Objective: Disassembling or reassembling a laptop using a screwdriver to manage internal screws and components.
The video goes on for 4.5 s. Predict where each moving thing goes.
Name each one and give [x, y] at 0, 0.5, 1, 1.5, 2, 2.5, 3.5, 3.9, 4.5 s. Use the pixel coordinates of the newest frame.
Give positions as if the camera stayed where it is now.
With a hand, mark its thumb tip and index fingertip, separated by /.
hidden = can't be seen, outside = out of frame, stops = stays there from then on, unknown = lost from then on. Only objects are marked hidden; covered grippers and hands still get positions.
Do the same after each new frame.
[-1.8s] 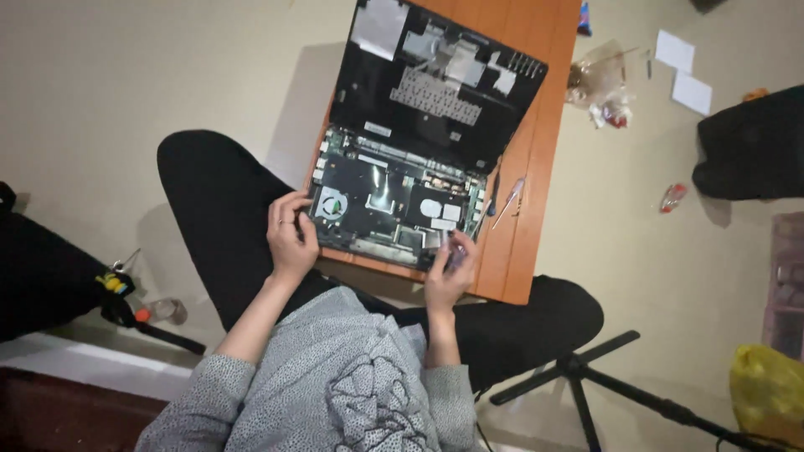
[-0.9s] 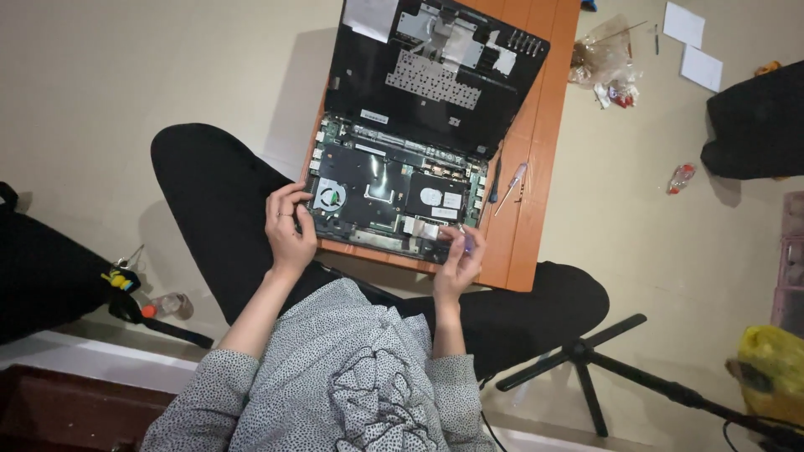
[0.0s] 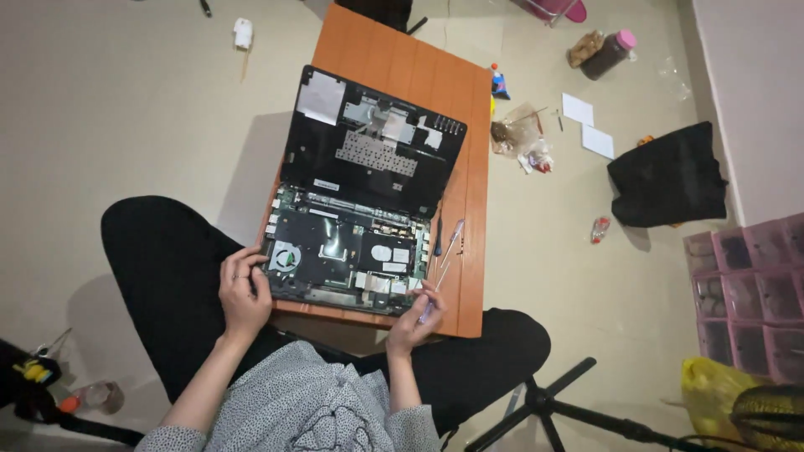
small clear purple-handled screwdriver: [433, 299] [426, 303] [449, 277] [434, 275] [429, 275] [453, 285] [381, 276] [384, 288] [395, 292]
left hand: [257, 268]/[268, 262] [261, 265]/[273, 259] [253, 272]/[257, 259] [276, 281]/[287, 250] [364, 282]/[355, 248] [345, 271]/[347, 248] [324, 270]/[330, 261] [311, 279]/[321, 272] [317, 270]/[322, 263]
right hand: [428, 294]/[427, 290] [421, 289]/[416, 280] [446, 272]/[447, 258] [427, 269]/[427, 253] [418, 272]/[424, 253] [449, 281]/[455, 266] [386, 271]/[377, 273] [392, 279]/[379, 286] [404, 285]/[397, 284]

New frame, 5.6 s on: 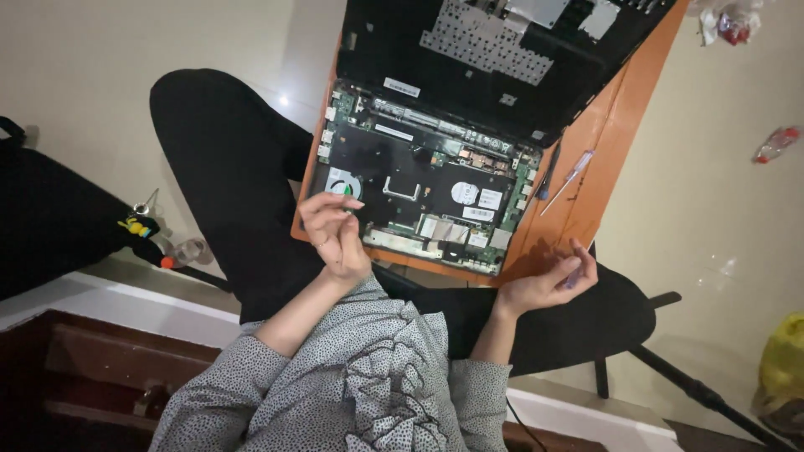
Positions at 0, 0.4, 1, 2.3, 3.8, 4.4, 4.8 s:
small clear purple-handled screwdriver: [575, 272] [552, 256] [411, 201] [442, 226] [561, 264] [549, 255] [547, 248]
left hand: [350, 213]/[348, 220] [347, 209]/[344, 215] [351, 209]/[349, 214] [398, 209]/[390, 203] [409, 220]/[417, 179] [408, 216]/[411, 176] [395, 207]/[405, 190]
right hand: [583, 259]/[585, 249] [553, 254]/[563, 242] [415, 229]/[410, 212] [438, 242]/[442, 228] [576, 252]/[565, 253] [563, 243]/[577, 246] [558, 238]/[584, 240]

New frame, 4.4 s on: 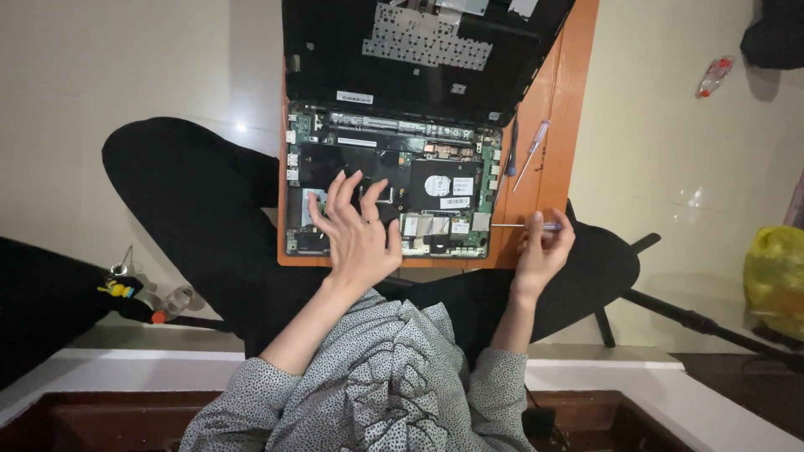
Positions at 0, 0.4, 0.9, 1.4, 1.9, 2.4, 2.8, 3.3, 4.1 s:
clear purple-handled screwdriver: [533, 151] [533, 151] [533, 151] [537, 153] [500, 186] [445, 228] [442, 230] [432, 234] [426, 227]
left hand: [392, 218]/[387, 180] [378, 212]/[384, 195] [372, 215]/[380, 206] [376, 217]/[380, 208] [378, 220]/[382, 211] [381, 218]/[386, 207] [378, 218]/[386, 206] stops
right hand: [541, 212]/[555, 211] [536, 208]/[560, 205] [555, 187]/[566, 187] [531, 178]/[536, 180] [480, 210]/[490, 195] [418, 226]/[425, 223] [413, 224]/[421, 225] [412, 231]/[408, 228] [404, 225]/[407, 227]

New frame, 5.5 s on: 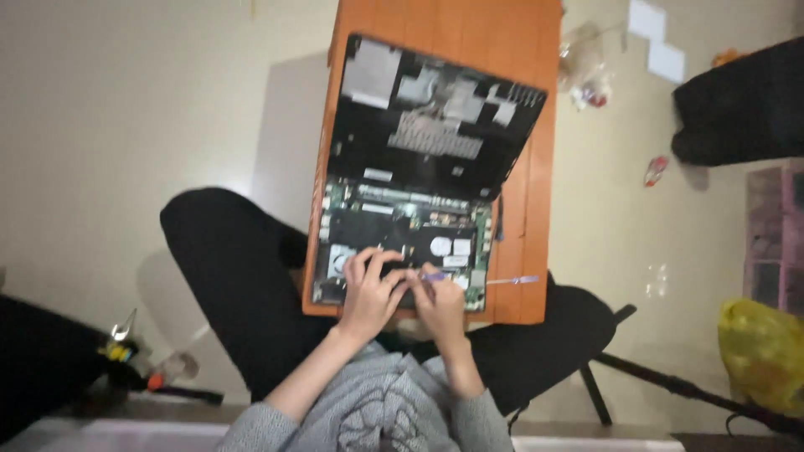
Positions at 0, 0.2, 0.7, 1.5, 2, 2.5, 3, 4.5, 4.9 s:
clear purple-handled screwdriver: [430, 277] [427, 279] [424, 282] [430, 283] [436, 283] [430, 284] [427, 286] [445, 288] [486, 316]
left hand: [409, 282]/[406, 276] [407, 277]/[403, 277] [408, 275]/[403, 277] [413, 282]/[404, 270] [411, 289]/[408, 267] [410, 279]/[403, 278] [408, 285]/[403, 278] [381, 280]/[395, 282] [383, 277]/[398, 276]
right hand: [404, 276]/[417, 283] [406, 278]/[418, 292] [416, 284]/[414, 280] [412, 279]/[421, 284] [413, 273]/[423, 286] [406, 275]/[421, 295] [410, 287]/[416, 288] [418, 268]/[423, 291] [462, 277]/[463, 283]

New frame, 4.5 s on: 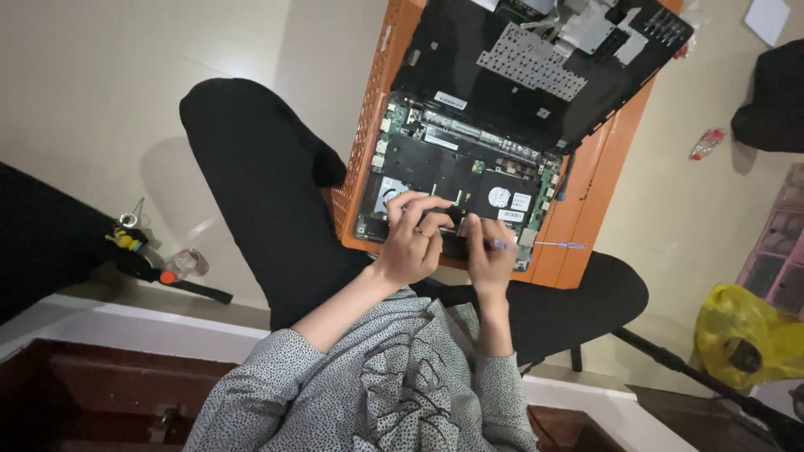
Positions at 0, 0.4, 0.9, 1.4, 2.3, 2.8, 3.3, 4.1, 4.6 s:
clear purple-handled screwdriver: [495, 242] [534, 279] [503, 272] [512, 238] [505, 239] [506, 240] [505, 239] [614, 143] [609, 146]
dark blue and black screwdriver: [564, 182] [564, 182] [564, 182] [564, 182] [564, 182] [564, 182] [564, 182] [564, 182] [572, 165]
left hand: [433, 223]/[449, 229] [433, 220]/[451, 223] [440, 221]/[462, 209] [442, 221]/[462, 210] [444, 220]/[463, 210] [459, 229]/[464, 221] [462, 227]/[458, 224] [451, 224]/[463, 210] [444, 218]/[465, 209]
right hand: [470, 216]/[468, 240] [514, 234]/[513, 240] [464, 240]/[470, 233] [476, 230]/[479, 226] [472, 233]/[470, 230] [475, 230]/[477, 230] [475, 229]/[478, 230] [600, 147]/[606, 116] [558, 170]/[566, 174]

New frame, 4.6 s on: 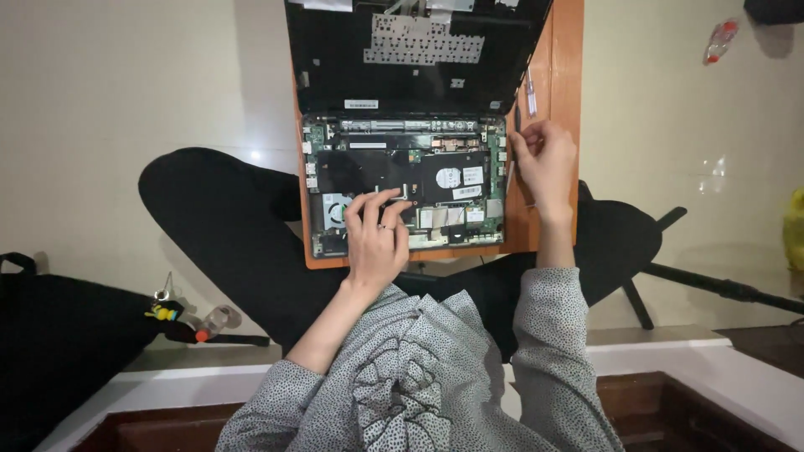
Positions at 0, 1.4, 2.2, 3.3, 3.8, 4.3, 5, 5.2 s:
dark blue and black screwdriver: [518, 128] [449, 213] [446, 220] [437, 221] stops
left hand: [395, 218]/[411, 204] [390, 218]/[408, 211] [387, 217]/[406, 210] [414, 222]/[416, 216] stops
right hand: [513, 137]/[523, 138] [448, 212]/[442, 210] [444, 219]/[436, 215] [426, 221]/[421, 219] [428, 225]/[421, 216] [429, 226]/[420, 215] [436, 223]/[425, 210] [436, 219]/[430, 206]

